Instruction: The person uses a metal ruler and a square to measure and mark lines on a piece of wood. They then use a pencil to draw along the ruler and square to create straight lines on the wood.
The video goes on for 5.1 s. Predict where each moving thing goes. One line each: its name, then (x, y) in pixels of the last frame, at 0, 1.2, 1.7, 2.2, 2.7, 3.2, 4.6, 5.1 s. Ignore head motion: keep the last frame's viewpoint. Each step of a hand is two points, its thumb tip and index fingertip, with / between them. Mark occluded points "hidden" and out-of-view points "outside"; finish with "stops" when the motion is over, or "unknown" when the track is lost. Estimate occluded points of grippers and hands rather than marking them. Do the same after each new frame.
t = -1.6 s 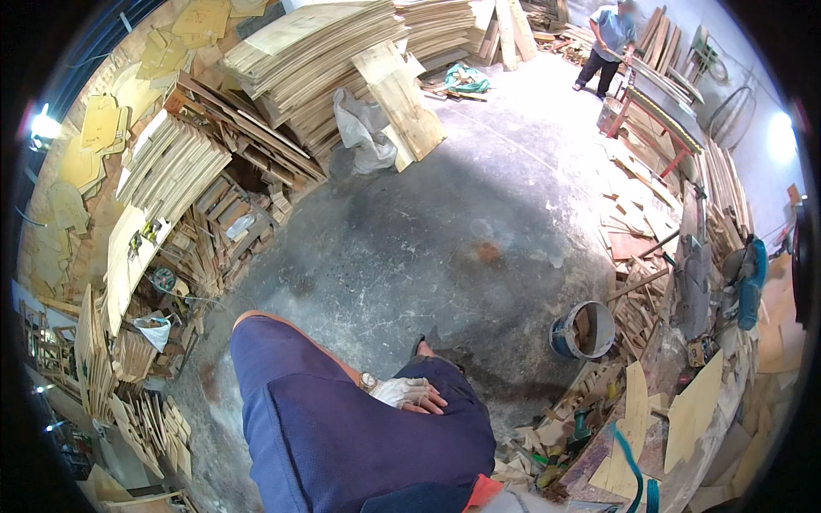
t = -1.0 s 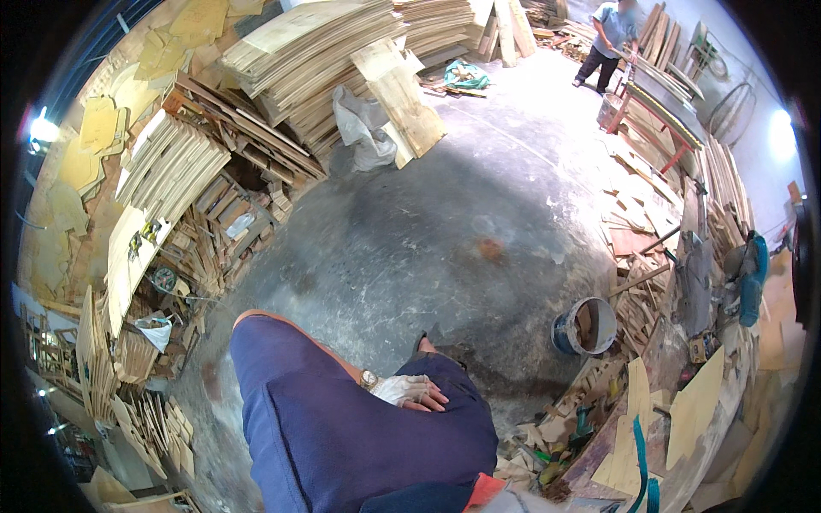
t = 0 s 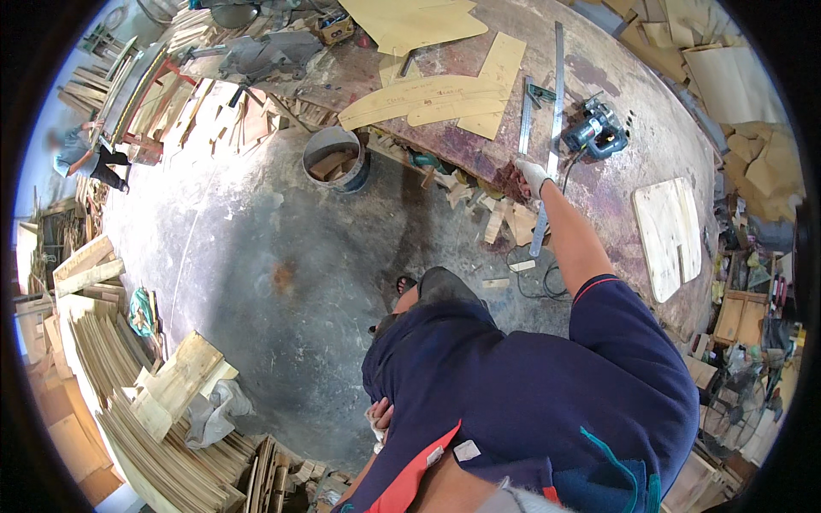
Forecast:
left hand: (398, 418)/(391, 409) (399, 419)/(393, 408) (410, 418)/(407, 409) (415, 414)/(412, 404) (404, 410)/(396, 395) (400, 424)/(395, 413) (398, 419)/(389, 409) (396, 414)/(389, 407)

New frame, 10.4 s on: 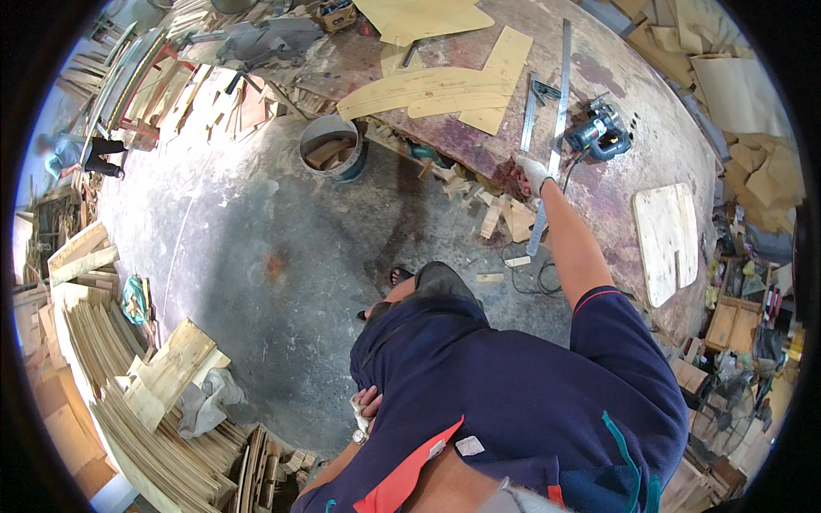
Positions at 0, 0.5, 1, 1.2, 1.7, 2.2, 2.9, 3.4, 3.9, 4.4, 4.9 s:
left hand: (387, 413)/(381, 406) (388, 411)/(382, 405) (392, 411)/(392, 400) (400, 406)/(400, 398) (395, 402)/(403, 393) (395, 395)/(392, 381) (394, 404)/(400, 394) (391, 407)/(395, 392) (399, 408)/(400, 392) (391, 406)/(396, 391) (393, 411)/(396, 395)

